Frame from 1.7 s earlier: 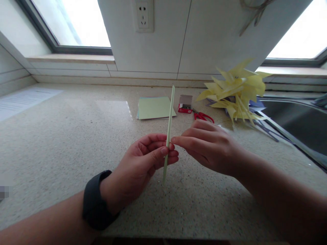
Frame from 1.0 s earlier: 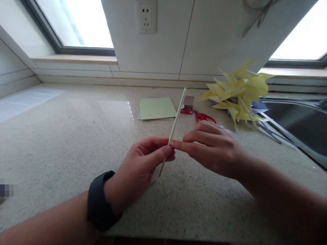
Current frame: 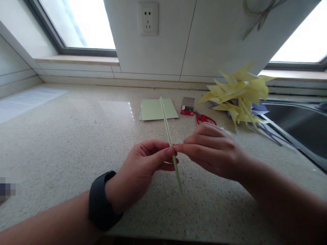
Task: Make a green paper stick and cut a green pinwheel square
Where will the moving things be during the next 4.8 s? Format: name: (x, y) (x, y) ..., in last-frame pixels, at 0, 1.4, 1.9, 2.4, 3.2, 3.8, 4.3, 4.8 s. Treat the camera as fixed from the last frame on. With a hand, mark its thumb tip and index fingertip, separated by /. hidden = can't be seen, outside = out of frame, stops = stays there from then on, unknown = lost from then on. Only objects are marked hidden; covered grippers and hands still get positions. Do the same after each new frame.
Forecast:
rolled green paper stick: (171, 145) (176, 154) (177, 153) (180, 156) (181, 163) (181, 165) (179, 157) (176, 155)
red-handled scissors: (202, 118) (206, 122) (240, 144) (219, 151) (215, 154) (216, 154) (216, 148) (217, 142)
small clear tape roll: hidden (186, 162) (184, 160) (186, 163) (189, 171) (189, 175) (173, 142) (173, 142)
left hand: (177, 150)/(177, 150) (180, 156)/(181, 156) (181, 158)/(182, 153) (181, 161)/(185, 156) (183, 165)/(186, 157) (183, 165)/(186, 158) (180, 160)/(183, 153) (179, 157)/(178, 150)
right hand: (186, 151)/(177, 148) (208, 126)/(214, 129) (226, 141)/(229, 140) (222, 158)/(219, 147) (216, 157)/(217, 150) (219, 156)/(220, 151) unknown

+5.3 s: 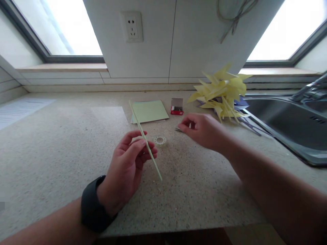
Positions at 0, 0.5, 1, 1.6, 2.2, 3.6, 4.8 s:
rolled green paper stick: (146, 141) (148, 142) (154, 146) (157, 140) (160, 140) (161, 139) (150, 125)
small clear tape roll: (160, 141) (163, 142) (192, 121) (186, 120) stops
left hand: (150, 141)/(146, 135) (150, 140)/(147, 135) (156, 145)/(154, 139) (159, 147)/(156, 140) (162, 149)/(160, 141) (169, 156)/(169, 139) (182, 204)/(183, 204)
right hand: (180, 126)/(184, 129) (164, 139)/(166, 141) (190, 122)/(190, 121) (160, 148)/(160, 149) (160, 152)/(163, 152) (161, 152)/(163, 154) (159, 124)/(161, 125)

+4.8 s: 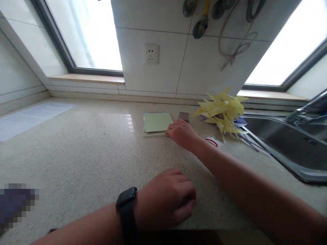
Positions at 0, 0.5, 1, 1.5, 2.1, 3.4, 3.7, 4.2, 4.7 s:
red-handled scissors: (209, 142) (209, 142) (209, 142) (206, 145) (218, 144) (213, 139) stops
green square paper sheet: (158, 122) (158, 122) (158, 122) (158, 122) (158, 122) (163, 126) (162, 123) (174, 150) (174, 162)
left hand: (193, 205)/(194, 206) (194, 204)/(194, 204) (193, 204)/(193, 204) (193, 204)/(194, 205) (192, 202)/(193, 205) (193, 204)/(195, 204) (193, 186)/(194, 190) (153, 132)/(172, 139) (169, 154)/(173, 144)
right hand: (169, 134)/(170, 136) (179, 126)/(176, 126) (178, 136)/(175, 135) (201, 142)/(199, 140) (219, 148)/(217, 145) (171, 135)/(169, 135) (180, 128)/(176, 127) (205, 149)/(198, 149) (196, 157)/(195, 160)

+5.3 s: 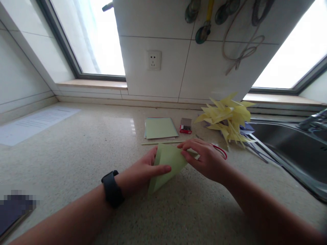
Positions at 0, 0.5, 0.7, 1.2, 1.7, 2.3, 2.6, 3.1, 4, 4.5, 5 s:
green square paper sheet: (169, 162) (170, 162) (171, 159) (173, 159) (171, 152) (174, 158) (175, 159) (175, 157) (176, 158) stops
left hand: (171, 166)/(173, 150) (171, 165)/(172, 152) (170, 165)/(172, 151) (175, 173)/(174, 150) (174, 168)/(171, 146) (176, 172)/(176, 154) (176, 171)/(178, 157) (178, 170)/(181, 159) (177, 172)/(180, 167) stops
right hand: (183, 153)/(182, 154) (183, 152)/(183, 148) (184, 154)/(184, 147) (185, 151)/(189, 147) (184, 159)/(179, 149) (181, 160)/(178, 150) (180, 158)/(177, 148) (181, 156)/(180, 150) (184, 152)/(178, 149) (183, 156)/(178, 150) (183, 155)/(178, 151)

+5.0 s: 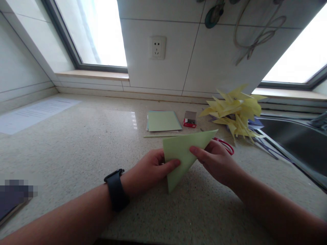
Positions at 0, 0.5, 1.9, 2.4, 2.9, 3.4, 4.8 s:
left hand: (182, 162)/(186, 158) (181, 162)/(186, 160) (182, 164)/(188, 160) (182, 163)/(188, 160) (182, 164)/(189, 161) (182, 165)/(189, 163) (182, 166)/(188, 166)

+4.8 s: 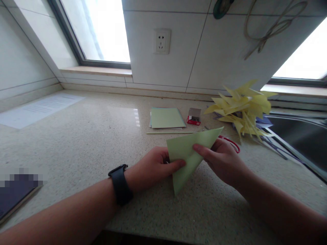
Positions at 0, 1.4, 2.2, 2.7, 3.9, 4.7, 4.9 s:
green square paper sheet: (186, 152) (188, 153) (187, 153) (187, 153) (188, 154) (189, 159) (189, 157)
left hand: (187, 164)/(193, 163) (181, 152)/(184, 161) (180, 150)/(181, 160) (180, 149)/(181, 158) (181, 153)/(179, 164) stops
right hand: (192, 145)/(187, 143) (193, 145)/(189, 141) (194, 145)/(189, 140) (193, 145)/(188, 141) (194, 146)/(191, 144) (195, 147)/(189, 145) (199, 142)/(195, 148)

